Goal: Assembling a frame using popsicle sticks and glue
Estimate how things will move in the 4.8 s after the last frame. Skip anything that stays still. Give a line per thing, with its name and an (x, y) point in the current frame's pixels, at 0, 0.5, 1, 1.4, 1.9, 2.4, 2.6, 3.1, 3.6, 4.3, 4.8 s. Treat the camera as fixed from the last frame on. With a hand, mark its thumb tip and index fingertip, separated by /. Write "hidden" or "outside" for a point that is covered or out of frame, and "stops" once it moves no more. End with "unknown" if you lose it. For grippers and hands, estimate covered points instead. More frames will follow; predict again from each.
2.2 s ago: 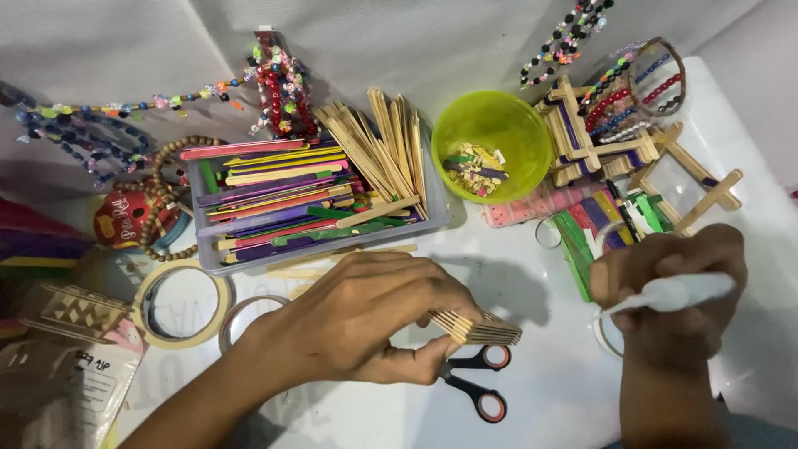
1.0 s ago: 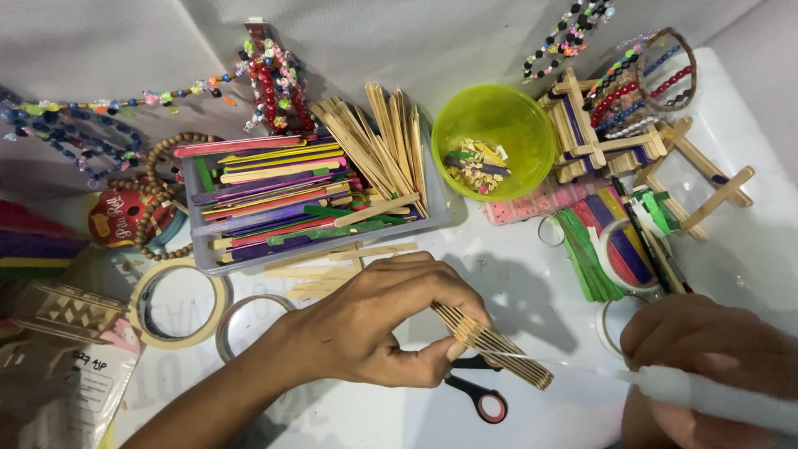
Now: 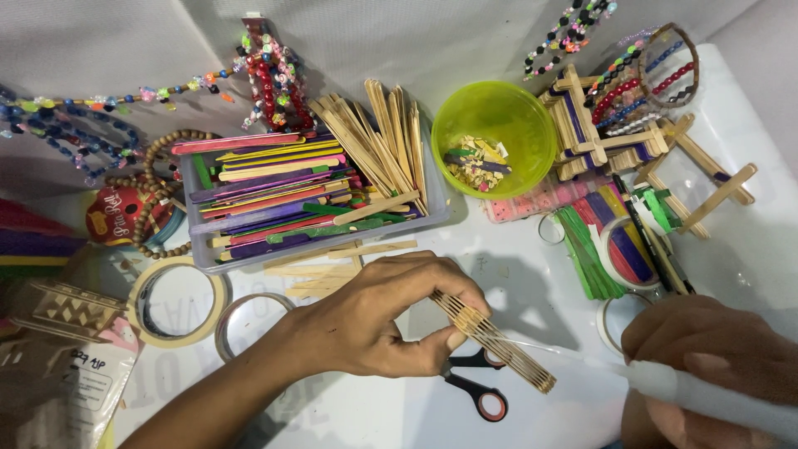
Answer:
square popsicle stick frame: (493, 343) (491, 340) (491, 339) (489, 341) (487, 341) (483, 340) (483, 340) (482, 341) (467, 319) (453, 252) (448, 273)
white glue bottle with long nozzle: (708, 397) (706, 392) (707, 393) (710, 395) (707, 395) (704, 399) (703, 400) (703, 402) (696, 326) (574, 246) (563, 230)
left hand: (456, 329)/(479, 304) (457, 326)/(478, 303) (457, 326)/(478, 303) (458, 327)/(478, 303) (458, 328)/(478, 302) (451, 326)/(476, 303) (451, 326)/(475, 303) (452, 328)/(475, 303) (442, 297)/(463, 278) (402, 224)/(408, 206) (418, 223)/(430, 203)
right hand: (671, 404)/(691, 351) (669, 387)/(647, 388) (680, 400)/(679, 362) (662, 399)/(635, 387) (653, 386)/(659, 381) (652, 404)/(640, 392) (686, 409)/(635, 386) (636, 377)/(660, 400) (690, 300)/(600, 326) (529, 279)/(533, 251) (537, 261)/(527, 240)

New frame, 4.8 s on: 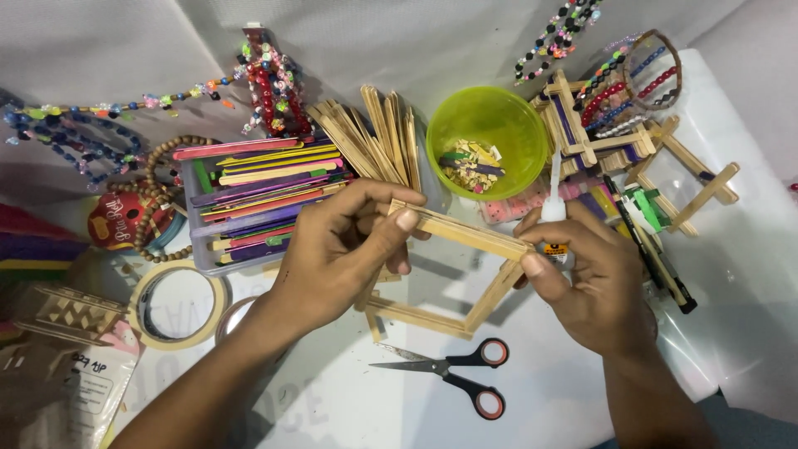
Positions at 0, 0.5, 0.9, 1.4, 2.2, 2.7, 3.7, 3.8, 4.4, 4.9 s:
square popsicle stick frame: (443, 271) (451, 276) (449, 284) (440, 303) (442, 303) (423, 279) (407, 312) (406, 308) (413, 298) (412, 298)
white glue bottle with long nozzle: (554, 228) (560, 221) (553, 226) (525, 258) (528, 263) (595, 243) (681, 230) (677, 233) (682, 301) (680, 320)
left hand: (412, 221)/(424, 203) (420, 235)/(424, 214) (422, 239)/(421, 219) (457, 274)/(457, 270) (459, 305)/(464, 267) (437, 288)/(429, 271) (418, 292)/(430, 255) (421, 297)/(434, 260) (427, 305)/(426, 277) (426, 305)/(425, 274)
right hand: (528, 258)/(520, 239) (542, 245)/(532, 230) (536, 250)/(522, 234) (494, 294)/(486, 263) (493, 307)/(489, 267) (573, 256)/(578, 294) (690, 245)/(665, 221) (682, 247)/(659, 220) (665, 302)/(662, 276) (676, 354)/(658, 287)

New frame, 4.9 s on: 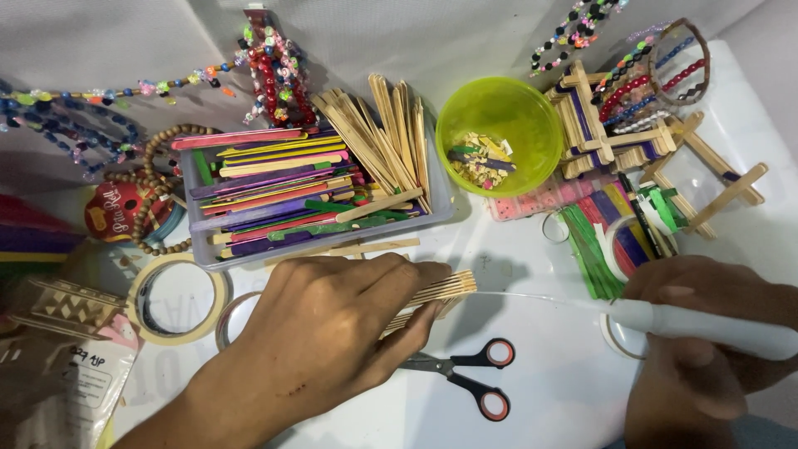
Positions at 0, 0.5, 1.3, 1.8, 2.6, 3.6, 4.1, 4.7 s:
square popsicle stick frame: (420, 301) (421, 302) (419, 302) (411, 298) (413, 341) (421, 363) (411, 341) (427, 326)
white glue bottle with long nozzle: (701, 328) (702, 331) (703, 331) (676, 229) (568, 192) (562, 187) stops
left hand: (435, 307)/(434, 275) (431, 308)/(431, 279) (431, 309)/(430, 280) (425, 299)/(427, 266) (417, 297)/(427, 265) (421, 308)/(440, 273) (422, 311)/(438, 275) (441, 316)/(454, 280)
right hand: (696, 364)/(678, 292) (705, 364)/(684, 295) (690, 359)/(678, 296) (654, 231)/(705, 211) (551, 205)/(573, 186) (571, 187)/(591, 178) (703, 172)/(658, 213) (472, 306)/(473, 278)

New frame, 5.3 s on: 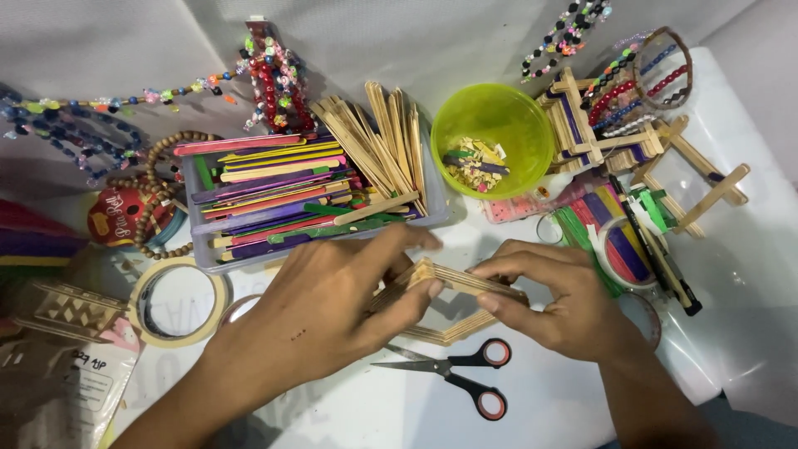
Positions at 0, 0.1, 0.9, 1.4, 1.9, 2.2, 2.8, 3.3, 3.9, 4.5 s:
square popsicle stick frame: (439, 301) (439, 308) (445, 277) (398, 233) (430, 237) (433, 240) (476, 231) (476, 229) (460, 224) (457, 235)
short plain popsicle stick: hidden hidden (408, 350) (454, 305) (500, 260) (531, 329) (482, 292) (471, 274) (464, 266) hidden
left hand: (431, 289)/(432, 247) (427, 281)/(415, 264) (387, 271)/(416, 190) (351, 210)/(378, 200) (375, 250)/(406, 236) (388, 260)/(403, 236) (473, 300)/(471, 281) (472, 285)/(463, 273) (467, 277)/(463, 258) (470, 276)/(460, 261)
right hand: (480, 299)/(471, 271) (486, 298)/(477, 258) (390, 315)/(397, 317) (400, 306)/(399, 297) (518, 289)/(525, 292) (537, 349)/(502, 301) (477, 324)/(496, 285) (468, 298)/(488, 282) (469, 294)/(482, 276) (470, 289)/(477, 279)

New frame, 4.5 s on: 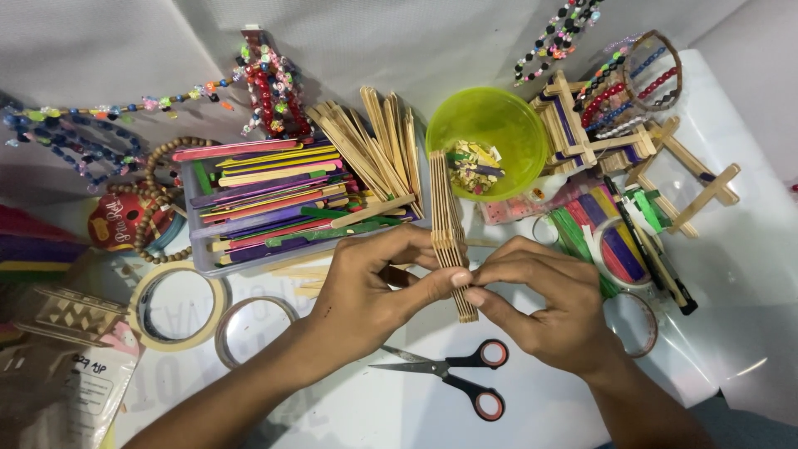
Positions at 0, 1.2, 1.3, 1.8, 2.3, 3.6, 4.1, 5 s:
square popsicle stick frame: (451, 237) (451, 241) (450, 239) (451, 239) (454, 317) (494, 282) (488, 277) (474, 279)
left hand: (464, 277)/(454, 263) (462, 276)/(455, 253) (461, 276)/(450, 254) (461, 275)/(447, 268) (435, 320)/(455, 299) (431, 297)/(449, 229) (422, 254)/(437, 224) (408, 247)/(429, 238)
right hand: (464, 291)/(472, 280) (464, 290)/(473, 277) (465, 290)/(472, 278) (462, 290)/(469, 280) (508, 302)/(516, 282) (571, 247)/(565, 221) (575, 244)/(579, 220) (557, 250)/(559, 234)

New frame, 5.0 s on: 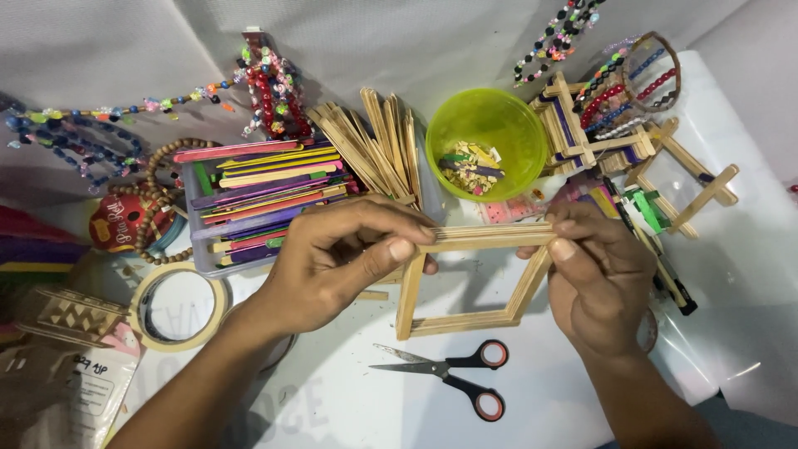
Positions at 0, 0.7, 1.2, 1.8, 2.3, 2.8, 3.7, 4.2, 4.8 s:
square popsicle stick frame: (474, 279) (484, 265) (477, 264) (462, 286) (467, 248) (476, 247) (463, 269) stops
left hand: (408, 247)/(429, 239) (423, 283)/(413, 239) (413, 261)/(436, 260) (406, 229)/(424, 216) (407, 253)/(397, 211) (422, 270)/(415, 221) (409, 248)/(427, 238) (416, 240)/(403, 168) (410, 231)/(415, 198)
right hand: (557, 250)/(558, 235) (563, 266)/(561, 266) (563, 259)/(572, 257) (542, 242)/(540, 227) (541, 250)/(542, 211) (554, 259)/(556, 237) (547, 252)/(564, 247) (548, 259)/(566, 252) (544, 256)/(564, 253)

